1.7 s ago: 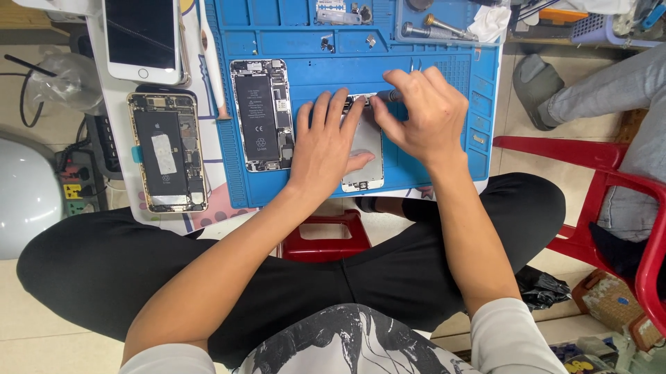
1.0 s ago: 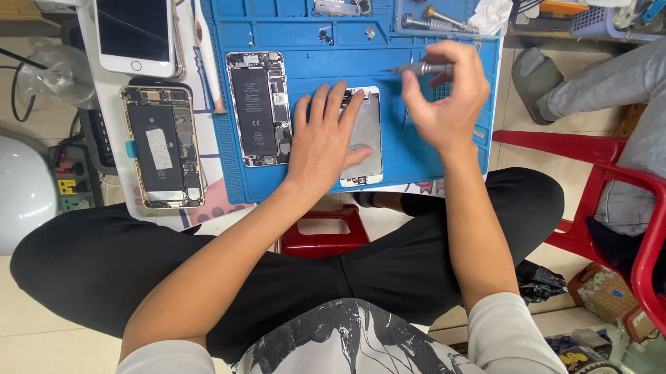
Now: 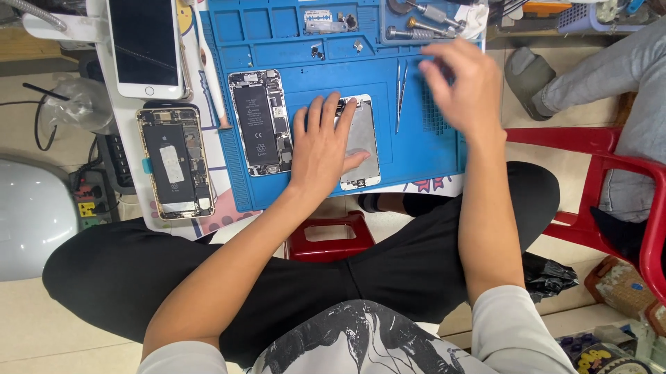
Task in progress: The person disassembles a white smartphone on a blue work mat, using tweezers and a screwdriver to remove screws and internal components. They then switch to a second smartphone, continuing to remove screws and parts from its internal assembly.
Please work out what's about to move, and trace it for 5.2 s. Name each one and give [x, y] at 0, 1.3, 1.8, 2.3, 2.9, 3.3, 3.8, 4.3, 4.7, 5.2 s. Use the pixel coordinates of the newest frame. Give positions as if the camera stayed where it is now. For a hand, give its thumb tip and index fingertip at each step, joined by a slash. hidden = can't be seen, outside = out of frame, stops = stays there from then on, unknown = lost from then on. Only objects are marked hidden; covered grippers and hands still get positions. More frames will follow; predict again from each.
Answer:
metal tweezers: [400, 96] [421, 93] [398, 92] [396, 93] [395, 92] [394, 92] [393, 94] [396, 94] [472, 87] [526, 94]
right hand: [424, 59]/[423, 53] [402, 88]/[392, 96] [384, 88]/[376, 96] [380, 90]/[376, 97] [381, 89]/[376, 97] [382, 89]/[376, 95] [382, 90]/[376, 97] [385, 88]/[378, 95] [459, 77]/[448, 80] [512, 82]/[498, 90]

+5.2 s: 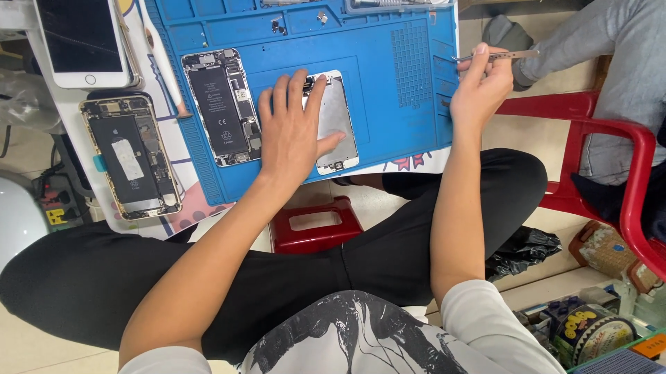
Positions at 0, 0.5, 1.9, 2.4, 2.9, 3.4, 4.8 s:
metal tweezers: [497, 56] [492, 51] [368, 77] [365, 78] [370, 72] [397, 59] [365, 75]
small silver metal bracket: [329, 78] [329, 78] [329, 78] [328, 78] [329, 84] [346, 70] [363, 53]
right hand: [486, 48]/[473, 58] [481, 43]/[470, 52] [348, 72]/[346, 93] [346, 74]/[342, 85] [351, 69]/[344, 76] [380, 50]/[367, 67] [345, 69]/[342, 84]

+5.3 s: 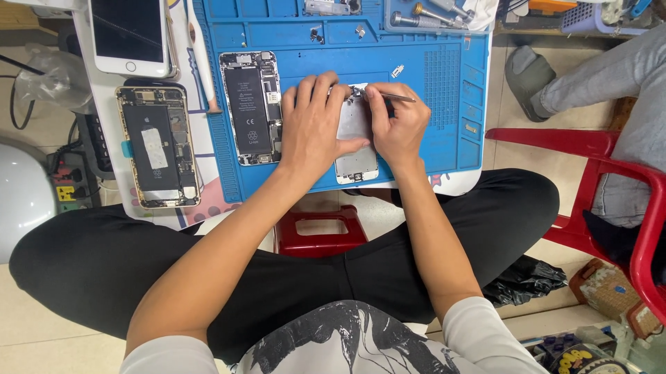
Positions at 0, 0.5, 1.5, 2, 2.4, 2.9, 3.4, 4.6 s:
metal tweezers: [389, 96] [424, 83] [396, 90] [447, 77] [495, 71] [523, 64] [457, 75] [517, 76]
small black earpiece speaker: [356, 92] [356, 92] [355, 93] [400, 73] [448, 62] [475, 59] [478, 68] [476, 70]
right hand: [374, 81]/[367, 92] [413, 69]/[399, 80] [375, 82]/[366, 97] [435, 66]/[421, 74] [482, 57]/[463, 68] [514, 50]/[492, 65] [448, 64]/[438, 69] [504, 65]/[496, 71]

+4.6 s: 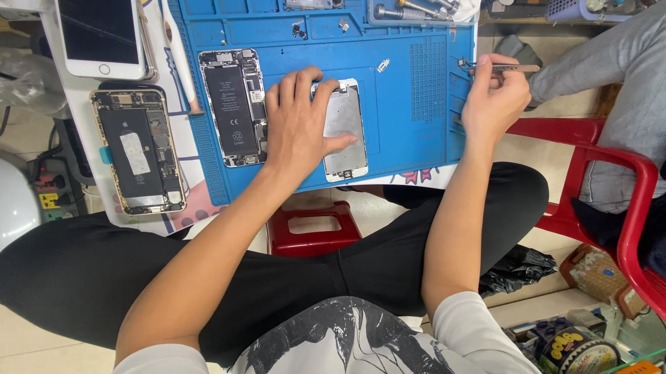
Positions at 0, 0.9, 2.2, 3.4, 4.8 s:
metal tweezers: [502, 68] [507, 59] [427, 70] [506, 56] [520, 56]
small silver metal bracket: [383, 64] [383, 64] [382, 66] [454, 39] [454, 39]
small black earpiece speaker: [461, 62] [462, 50] stops
right hand: [488, 57]/[481, 63] [499, 44]/[475, 59] [411, 58]/[402, 67] [491, 39]/[476, 49] [508, 40]/[495, 51]

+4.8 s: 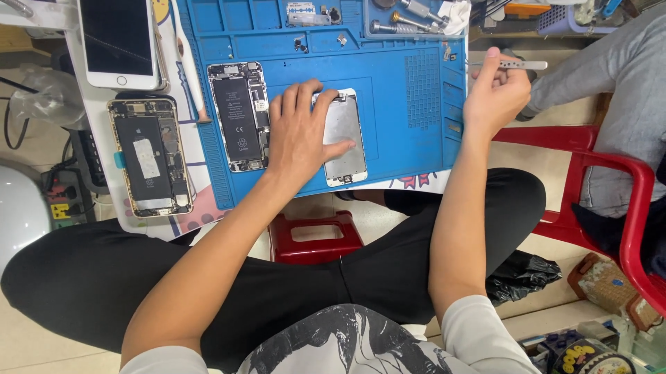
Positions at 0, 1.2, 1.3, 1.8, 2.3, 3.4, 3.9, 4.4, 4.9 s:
metal tweezers: [508, 65] [394, 102] stops
small dark lighter-like object: hidden hidden hidden [310, 237] outside [191, 262] [184, 260] hidden hidden
left hand: [353, 143]/[331, 93] [308, 209]/[300, 195] [311, 201]/[300, 188] [307, 221]/[296, 205] outside [196, 267]/[184, 263] [205, 241]/[205, 233] outside [217, 297]/[202, 300]
right hand: [494, 50]/[483, 61] [312, 204]/[304, 192] [314, 204]/[307, 192] [293, 255]/[291, 249] [239, 340]/[225, 321] [244, 279]/[245, 277] [249, 275]/[248, 277] [281, 256]/[285, 259] [269, 271]/[264, 264]

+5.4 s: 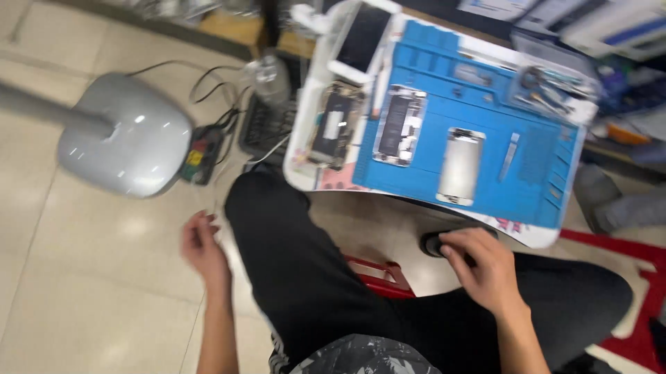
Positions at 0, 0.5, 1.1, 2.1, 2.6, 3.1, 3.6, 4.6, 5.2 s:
metal tweezers: [509, 157] [509, 157] [566, 166] [538, 165] [541, 162] [544, 160] [549, 178] [547, 178] [539, 175]
grey metal screen backplate: [460, 167] [460, 167] [460, 167] [460, 167] [460, 167] [460, 167] [505, 184] [501, 181] [496, 180]
left hand: [206, 220]/[209, 218] [492, 177]/[487, 182] [495, 187]/[500, 164] [501, 181]/[517, 150] [493, 195]/[517, 152] [496, 183]/[523, 140] [518, 162]/[526, 146] [514, 157]/[512, 152] [503, 157]/[510, 142]
right hand: [448, 248]/[444, 240] [569, 192]/[572, 189] [564, 185]/[565, 173] [541, 162]/[540, 164] [543, 157]/[543, 160] [549, 153]/[540, 161] [529, 172]/[542, 186] [532, 170]/[534, 184] [527, 169]/[527, 179]

